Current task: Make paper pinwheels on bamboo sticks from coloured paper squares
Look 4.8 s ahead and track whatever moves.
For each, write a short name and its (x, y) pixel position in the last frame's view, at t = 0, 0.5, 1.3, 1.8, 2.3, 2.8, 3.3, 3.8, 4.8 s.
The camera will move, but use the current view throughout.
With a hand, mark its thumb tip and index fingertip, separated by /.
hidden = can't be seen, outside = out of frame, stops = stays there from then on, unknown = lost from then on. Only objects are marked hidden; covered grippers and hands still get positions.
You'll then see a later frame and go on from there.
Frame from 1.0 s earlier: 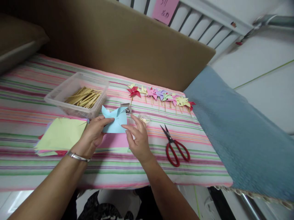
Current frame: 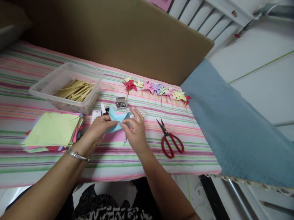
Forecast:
light blue paper pinwheel: (118, 120) (118, 122) (123, 127) (125, 134) (125, 123) (122, 123) (109, 115) stops
left hand: (122, 122)/(120, 120) (123, 122)/(121, 121) (123, 127)/(121, 127) (126, 136)/(123, 134) (128, 124)/(128, 121) (125, 122)/(123, 121) (111, 114)/(106, 115) (111, 115)/(107, 114) (113, 116)/(111, 115)
right hand: (121, 123)/(121, 125) (122, 124)/(122, 125) (127, 124)/(127, 114) (126, 135)/(121, 126) (126, 122)/(129, 115) (124, 122)/(127, 116) (124, 125)/(124, 113) (122, 128)/(116, 123) (120, 126)/(117, 125)

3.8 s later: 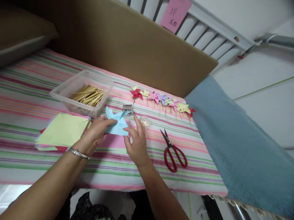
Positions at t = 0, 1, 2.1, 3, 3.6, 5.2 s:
light blue paper pinwheel: (118, 122) (118, 123) (124, 129) (126, 130) (126, 128) (97, 102)
left hand: (120, 121)/(116, 120) (121, 123)/(119, 121) (129, 130)/(127, 130) (130, 131)/(129, 131) (126, 129)/(124, 128) (101, 104)/(97, 105)
right hand: (128, 135)/(123, 130) (127, 133)/(124, 132) (129, 131)/(128, 132) (130, 132)/(129, 134) (132, 128)/(133, 125) (123, 131)/(120, 133)

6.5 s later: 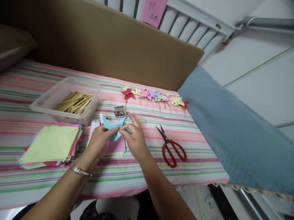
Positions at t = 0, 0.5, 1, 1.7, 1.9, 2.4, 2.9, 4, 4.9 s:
light blue paper pinwheel: (116, 128) (115, 129) (115, 129) (117, 130) (117, 130) (118, 131) (118, 131) (118, 129) (8, 152)
left hand: (121, 127)/(118, 126) (120, 128)/(120, 126) (120, 128)/(120, 126) (122, 130)/(121, 128) (123, 131)/(121, 129) (123, 131)/(121, 128) (123, 132)/(121, 128) (119, 129)/(118, 128) (14, 141)/(7, 140)
right hand: (121, 130)/(119, 131) (122, 129)/(120, 130) (121, 130)/(120, 132) (123, 129)/(123, 131) (123, 130)/(124, 131) (123, 130)/(124, 132) (122, 130)/(123, 132) (127, 128)/(134, 110) unknown

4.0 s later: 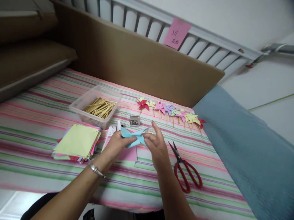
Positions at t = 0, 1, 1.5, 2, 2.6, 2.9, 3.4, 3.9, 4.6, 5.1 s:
light blue paper pinwheel: (136, 137) (79, 142) (92, 154) (89, 153) (115, 150) (134, 147) (134, 147) (134, 144) (143, 144) (142, 144)
bamboo stick: hidden hidden hidden hidden (137, 139) (154, 146) (162, 143) (151, 136) (148, 138) (146, 138)
left hand: (138, 137)/(136, 137) (80, 134)/(78, 133) (93, 147)/(96, 147) (90, 145)/(92, 145) (118, 150)/(119, 148) (136, 147)/(136, 146) (136, 147)/(135, 146) (136, 143)/(136, 143) (140, 139)/(143, 138) (140, 138)/(141, 138)

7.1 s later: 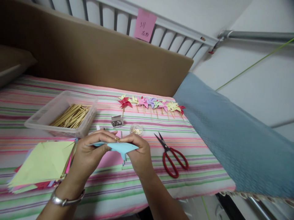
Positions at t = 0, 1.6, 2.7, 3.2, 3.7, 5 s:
light blue paper pinwheel: (119, 147) (117, 144) (91, 125) (100, 119) (100, 121) (112, 109)
bamboo stick: (120, 141) (119, 139) (111, 135) (116, 134) (116, 135) (122, 130)
small metal thumbtack: hidden hidden hidden (101, 119) (102, 120) (113, 109)
right hand: (119, 143)/(119, 143) (120, 142)/(118, 141) (122, 144)/(121, 144) (122, 142)/(122, 144) (122, 143)/(123, 145) (126, 138)/(126, 140)

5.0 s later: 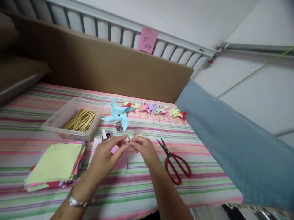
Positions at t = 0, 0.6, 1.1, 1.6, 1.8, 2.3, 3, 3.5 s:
light blue paper pinwheel: (119, 114) (138, 104) (137, 105) stops
bamboo stick: (127, 134) (141, 115) (139, 116) stops
left hand: (127, 145)/(127, 137) (111, 135)/(111, 129) (109, 134)/(109, 128) (110, 136)/(110, 130) (109, 146)/(109, 138) outside outside (48, 210)/(56, 193)
right hand: (130, 142)/(130, 144) (141, 117)/(141, 118) unknown

